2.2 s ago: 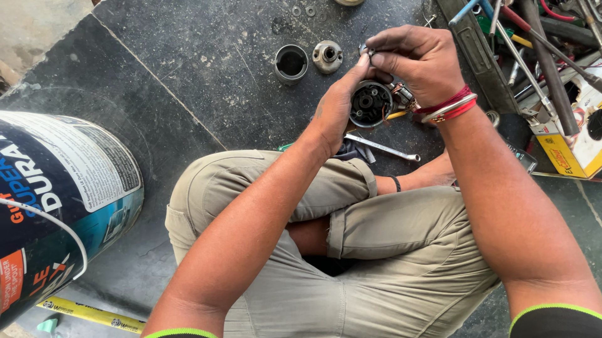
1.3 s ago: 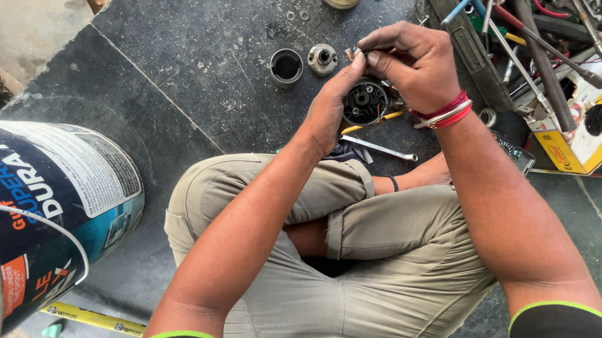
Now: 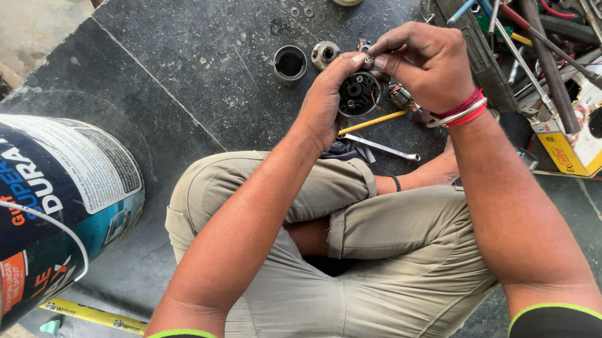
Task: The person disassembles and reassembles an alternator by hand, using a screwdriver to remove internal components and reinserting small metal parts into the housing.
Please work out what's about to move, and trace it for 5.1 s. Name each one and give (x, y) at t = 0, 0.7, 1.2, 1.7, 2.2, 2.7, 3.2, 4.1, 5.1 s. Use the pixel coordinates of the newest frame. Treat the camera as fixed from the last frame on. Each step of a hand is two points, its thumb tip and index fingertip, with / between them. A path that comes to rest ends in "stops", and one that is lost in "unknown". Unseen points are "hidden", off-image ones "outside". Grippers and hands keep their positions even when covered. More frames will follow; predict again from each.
round metal end housing with brush holder: (357, 93) (355, 91) (364, 79) (356, 97) (360, 102) (362, 96) (300, 58) (292, 31) (299, 55)
small metal screw: (369, 61) (386, 47) (404, 51) (414, 53) hidden hidden hidden hidden hidden
left hand: (356, 57)/(369, 58) (346, 48)/(370, 59) (354, 65)/(370, 67) (347, 92)/(352, 81) (351, 91)/(353, 78) (351, 87)/(349, 71) (288, 43)/(288, 29) (275, 18)/(276, 8) (279, 36)/(270, 19)
right hand: (380, 58)/(379, 51) (391, 48)/(384, 39) (412, 28)/(411, 25) (415, 41)/(414, 35) (411, 45)/(412, 39) (412, 47)/(412, 43) (407, 54)/(407, 49) (400, 56)/(400, 52) (393, 64)/(392, 58)

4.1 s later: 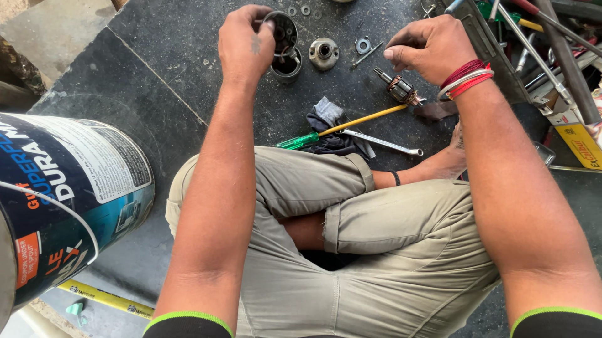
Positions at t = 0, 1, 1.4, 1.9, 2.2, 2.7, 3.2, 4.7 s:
round metal end housing with brush holder: (279, 33) (288, 56) (293, 46) (275, 41) (284, 49) (290, 49) (282, 49) (291, 68)
left hand: (266, 22)/(267, 13) (272, 39)/(263, 24) (312, 65)/(274, 20) (267, 59)/(273, 15) (272, 67)/(289, 29) (275, 66)/(291, 12) (370, 65)/(356, 48) unknown
right hand: (390, 52)/(390, 48) (382, 60)/(383, 55) (363, 67)/(365, 64) (371, 62)/(373, 58) (369, 65)/(372, 60) (368, 67)/(371, 62) (370, 33)/(372, 40) (271, 77)/(298, 22)

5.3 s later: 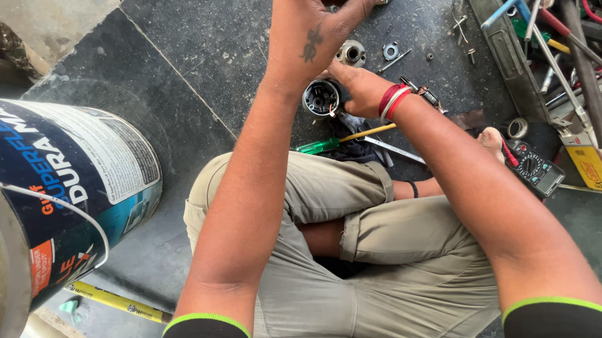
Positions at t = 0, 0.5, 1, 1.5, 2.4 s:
long yellow screwdriver with green handle: (358, 135) (335, 140) (392, 133) (466, 38) (442, 32)
small metal screw: hidden (375, 29) (359, 65) (345, 76) (334, 82)
left hand: outside (369, 20)/(359, 15) (354, 72)/(357, 58) (335, 83)/(343, 69) (329, 89)/(333, 77)
right hand: (348, 102)/(316, 59) (345, 150)/(341, 138) (379, 150)/(372, 140) (529, 35)/(506, 29) (575, 24)/(551, 16)

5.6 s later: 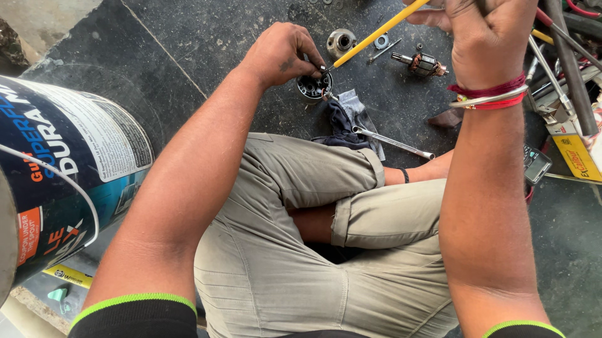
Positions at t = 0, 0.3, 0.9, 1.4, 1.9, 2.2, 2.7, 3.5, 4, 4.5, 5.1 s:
round metal end housing with brush holder: (314, 83) (314, 83) (314, 83) (314, 83) (314, 83) (314, 83) (318, 83) (317, 81) (313, 13) (293, 15) (259, 7)
long yellow screwdriver with green handle: hidden (389, 24) (380, 24) (376, 25) (376, 28) (374, 29) (372, 27) (369, 31) (582, 44) (426, 79) (345, 108)
left hand: (317, 76)/(322, 61) (317, 76)/(322, 62) (317, 75)/(322, 63) (316, 76)/(321, 64) (317, 74)/(323, 64) (316, 74)/(323, 66) (316, 74)/(325, 56) (310, 109)/(322, 64) (326, 43)/outside outside outside

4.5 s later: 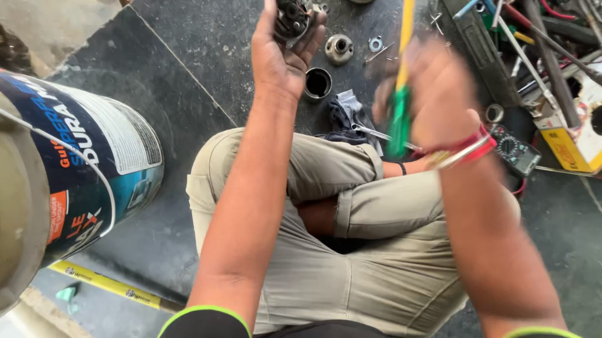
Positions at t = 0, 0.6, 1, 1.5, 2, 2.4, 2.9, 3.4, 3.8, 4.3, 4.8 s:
round metal end housing with brush holder: (293, 21) (270, 15) (269, 17) (274, 16) (284, 15) (282, 16) (289, 20) (285, 25) (275, 20) (264, 17) (258, 17)
long yellow screwdriver with green handle: (404, 66) (339, 96) (336, 111) (332, 108) (351, 106) (338, 108) (328, 114) (329, 121) (331, 112) (343, 98) (324, 117)
left hand: (265, 3)/(297, 6) outside outside outside outside outside outside/(284, 6) (268, 2)/(285, 18) outside/(270, 1) (226, 2)/outside outside
right hand: (407, 68)/(402, 67) (358, 172)/(361, 137) (367, 174)/(368, 140) (362, 174)/(364, 141) (384, 165)/(397, 147) (377, 165)/(374, 157) (353, 172)/(356, 148) (366, 170)/(352, 166) (369, 166)/(356, 153) (389, 173)/(381, 150) (364, 178)/(360, 153)

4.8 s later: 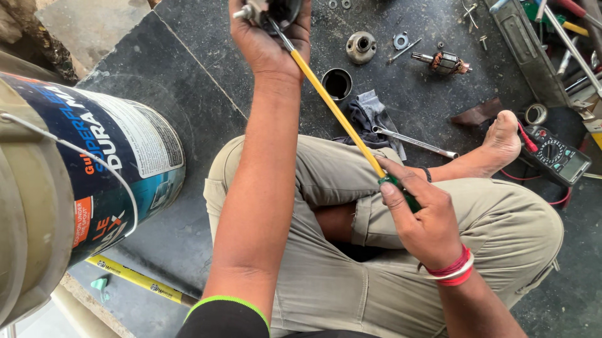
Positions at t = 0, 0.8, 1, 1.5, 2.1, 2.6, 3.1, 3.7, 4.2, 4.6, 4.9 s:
round metal end housing with brush holder: (274, 11) (279, 3) (279, 1) (283, 1) (291, 5) (304, 4) (290, 0) (294, 6) (304, 6) (301, 9) (267, 4)
long yellow screwdriver with green handle: (342, 119) (347, 118) (346, 118) (357, 121) (359, 128) (354, 125) (345, 136) (348, 136) (351, 120) (353, 133) (410, 88)
right hand: (385, 187)/(381, 159) (385, 183)/(386, 154) (385, 184)/(386, 155) (393, 185)/(403, 161) (388, 190)/(400, 165) (374, 181)/(380, 155) (381, 175)/(368, 172) (370, 189)/(372, 160) (373, 179)/(377, 148) (379, 185)/(364, 161) (452, 131)/(453, 114)

